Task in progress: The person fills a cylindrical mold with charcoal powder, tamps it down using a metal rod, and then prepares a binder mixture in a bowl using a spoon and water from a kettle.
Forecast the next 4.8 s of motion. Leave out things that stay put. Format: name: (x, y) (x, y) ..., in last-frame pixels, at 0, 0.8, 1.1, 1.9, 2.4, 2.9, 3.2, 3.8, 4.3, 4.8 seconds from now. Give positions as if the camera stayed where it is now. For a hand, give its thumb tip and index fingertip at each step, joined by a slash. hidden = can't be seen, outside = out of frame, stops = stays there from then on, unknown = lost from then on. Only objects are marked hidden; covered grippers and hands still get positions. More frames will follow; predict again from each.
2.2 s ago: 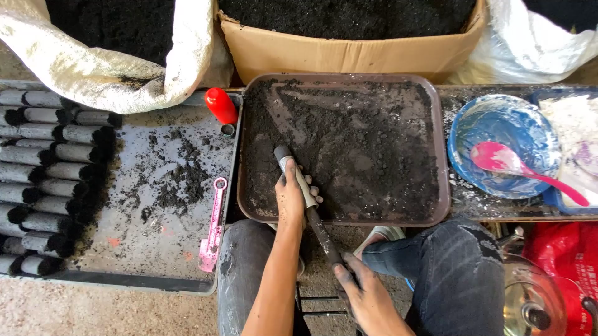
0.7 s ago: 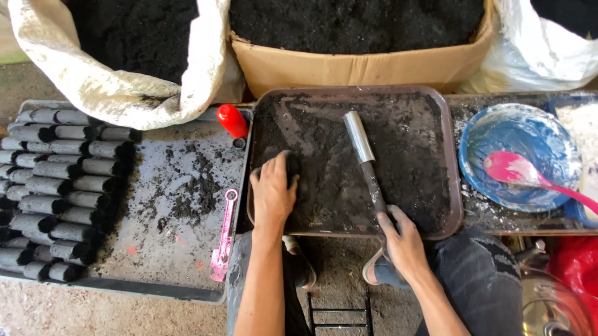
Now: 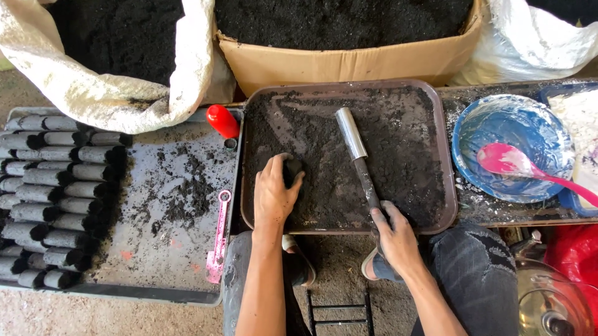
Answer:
cylindrical charcoal briquette: (292, 169) (60, 299) outside (1, 271) (13, 263) outside (12, 265) (10, 271) (13, 266) (10, 264)
left hand: (302, 173)/(289, 160) (99, 288)/(79, 279) (29, 303)/outside (35, 271)/(5, 269) (39, 270)/(5, 254) outside (36, 264)/(20, 255) (35, 276)/(8, 269) (36, 275)/(5, 268) (34, 266)/(5, 256)
right hand: (376, 210)/(384, 201) (375, 213)/(368, 214) stops

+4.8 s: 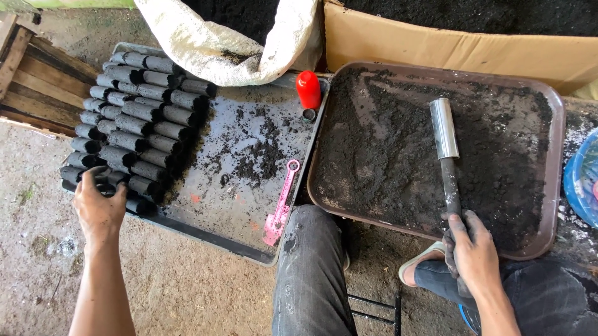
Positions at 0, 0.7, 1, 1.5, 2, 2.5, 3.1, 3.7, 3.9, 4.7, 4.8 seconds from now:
shiny metal tube mold: (444, 129) (444, 128) (443, 126) (446, 127) (433, 128) (428, 149) (420, 139) (390, 117) (399, 121) (361, 147) (364, 145)
long dark tamping rod: (453, 206) (454, 206) (452, 203) (454, 204) (446, 203) (459, 243) (492, 238) (520, 176) (506, 179) (508, 163) (502, 155)
cylindrical charcoal briquette: (110, 181) (116, 182) (108, 182) (122, 176) stops
left hand: (124, 188)/(104, 174) (130, 192)/(109, 174) (128, 193)/(95, 180) (123, 190)/(100, 173) (260, 198)/(262, 162) (437, 143)/(435, 138) (426, 127)/(389, 118) (407, 114)/(393, 107) (421, 123)/(396, 93) (352, 130)/(323, 118) (357, 127)/(328, 115)
right hand: (452, 216)/(441, 216) (452, 215)/(441, 217) (453, 214)/(442, 216) (452, 215)/(444, 216) (446, 225)/(448, 214) (473, 279)/(449, 265) (502, 272)/(479, 273) (533, 195)/(501, 189) (507, 193)/(505, 193) (498, 185)/(521, 175) (487, 186)/(509, 172)

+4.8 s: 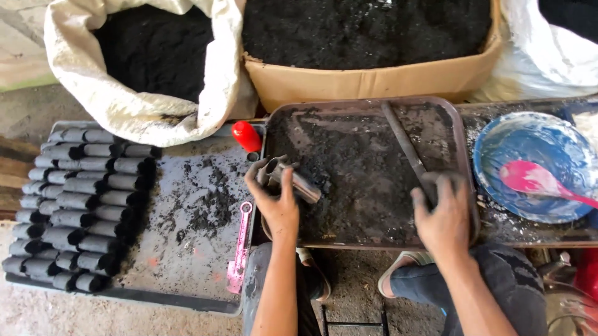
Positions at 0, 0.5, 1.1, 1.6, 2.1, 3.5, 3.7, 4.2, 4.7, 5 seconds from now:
shiny metal tube mold: (297, 183) (284, 175) (275, 172) (272, 173) (265, 178) (264, 178) (262, 178) (275, 172) (266, 182) (266, 180)
left hand: (287, 169)/(260, 163) (274, 163)/(251, 160) (262, 167)/(236, 167) (258, 166)/(233, 166) (253, 162)/(233, 162) (253, 162)/(235, 161) (252, 163)/(234, 163) (278, 166)/(252, 156) (265, 176)/(241, 172) (266, 173)/(241, 168)
right hand: (414, 196)/(427, 181) (332, 175)/(350, 150) (305, 197)/(306, 185) (298, 154)/(296, 146) (309, 214)/(310, 202) (301, 205)/(302, 197) (297, 194)/(306, 197) (344, 149)/(360, 150) (304, 177)/(316, 177) (302, 167)/(316, 156)

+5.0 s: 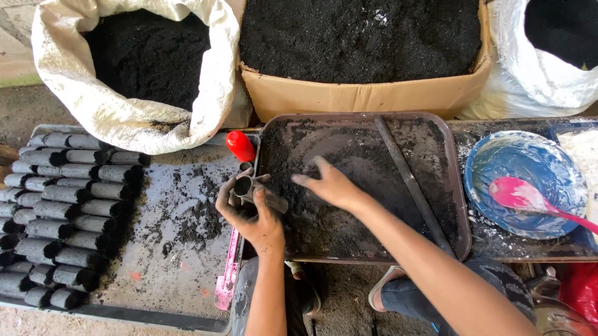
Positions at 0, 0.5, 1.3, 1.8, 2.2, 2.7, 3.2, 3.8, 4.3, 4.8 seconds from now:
shiny metal tube mold: (259, 194) (299, 190) (363, 168) (338, 165) (368, 169) (373, 168) (375, 176) (358, 174) (357, 173) (349, 178)
left hand: (259, 186)/(232, 182) (309, 191)/(286, 179) (384, 158)/(368, 156) (327, 169)/(311, 165) (353, 163)/(329, 170) (388, 174)/(369, 149) (391, 171)/(384, 168) (374, 162)/(370, 169) (373, 167)/(367, 169) (365, 174)/(362, 168)
right hand: (294, 180)/(308, 168) (341, 208)/(353, 194) (409, 168)/(419, 170) (388, 177)/(382, 168) (394, 173)/(393, 177) (409, 167)/(407, 161) (415, 162)/(405, 158) (397, 165)/(402, 174) (385, 170)/(387, 148) (362, 181)/(353, 167)

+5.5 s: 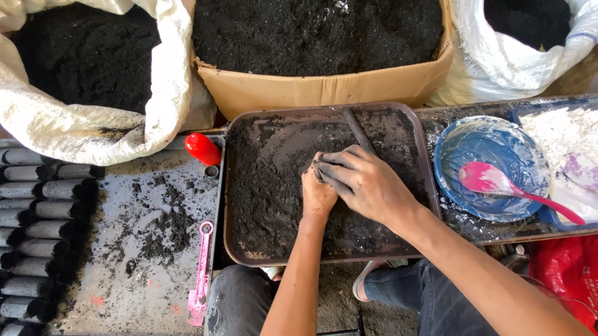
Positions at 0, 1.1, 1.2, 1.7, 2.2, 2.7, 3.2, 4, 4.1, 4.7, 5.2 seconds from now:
left hand: (331, 165)/(333, 158) (341, 171)/(334, 158) (343, 169)/(335, 161) (340, 159)/(333, 164) (338, 160)/(333, 166) (340, 161)/(335, 167) (336, 173)/(325, 156) (343, 172)/(325, 155) (342, 173)/(327, 157) (340, 162)/(335, 169) (341, 164)/(332, 160)
right hand: (328, 178)/(322, 171) (317, 173)/(313, 167) (282, 190)/(264, 179) (282, 231)/(267, 217) (286, 212)/(279, 212) (288, 209)/(288, 216) (290, 183)/(287, 172) (350, 188)/(345, 186) (339, 182)/(333, 181) (277, 220)/(277, 228) (270, 212)/(270, 212)

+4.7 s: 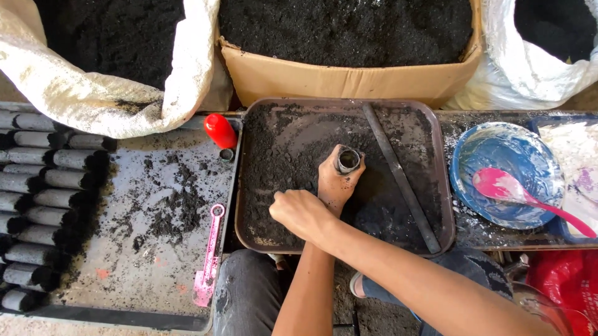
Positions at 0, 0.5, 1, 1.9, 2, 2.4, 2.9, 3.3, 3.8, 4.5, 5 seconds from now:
long dark tamping rod: (401, 178) (401, 178) (401, 178) (401, 178) (401, 178) (430, 169) (495, 160) (482, 115) (397, 125) (398, 119) (378, 113)
left hand: (360, 155)/(355, 162) (360, 157)/(351, 153) (361, 162)/(356, 160) (365, 157)/(355, 163) (364, 157)/(355, 162) (366, 158)/(354, 164) (366, 157)/(352, 165) (363, 161)/(354, 162) (359, 159)/(353, 160) (367, 163)/(348, 130) (362, 157)/(355, 163)
right hand: (291, 208)/(290, 216) (288, 199)/(288, 199) (354, 177)/(357, 162) (431, 199)/(402, 199) (427, 202)/(408, 205) (436, 192)/(427, 188) outside/(557, 152) (519, 68)/(509, 112) (364, 105)/(378, 141) (368, 95)/(384, 133) (349, 100)/(376, 128)

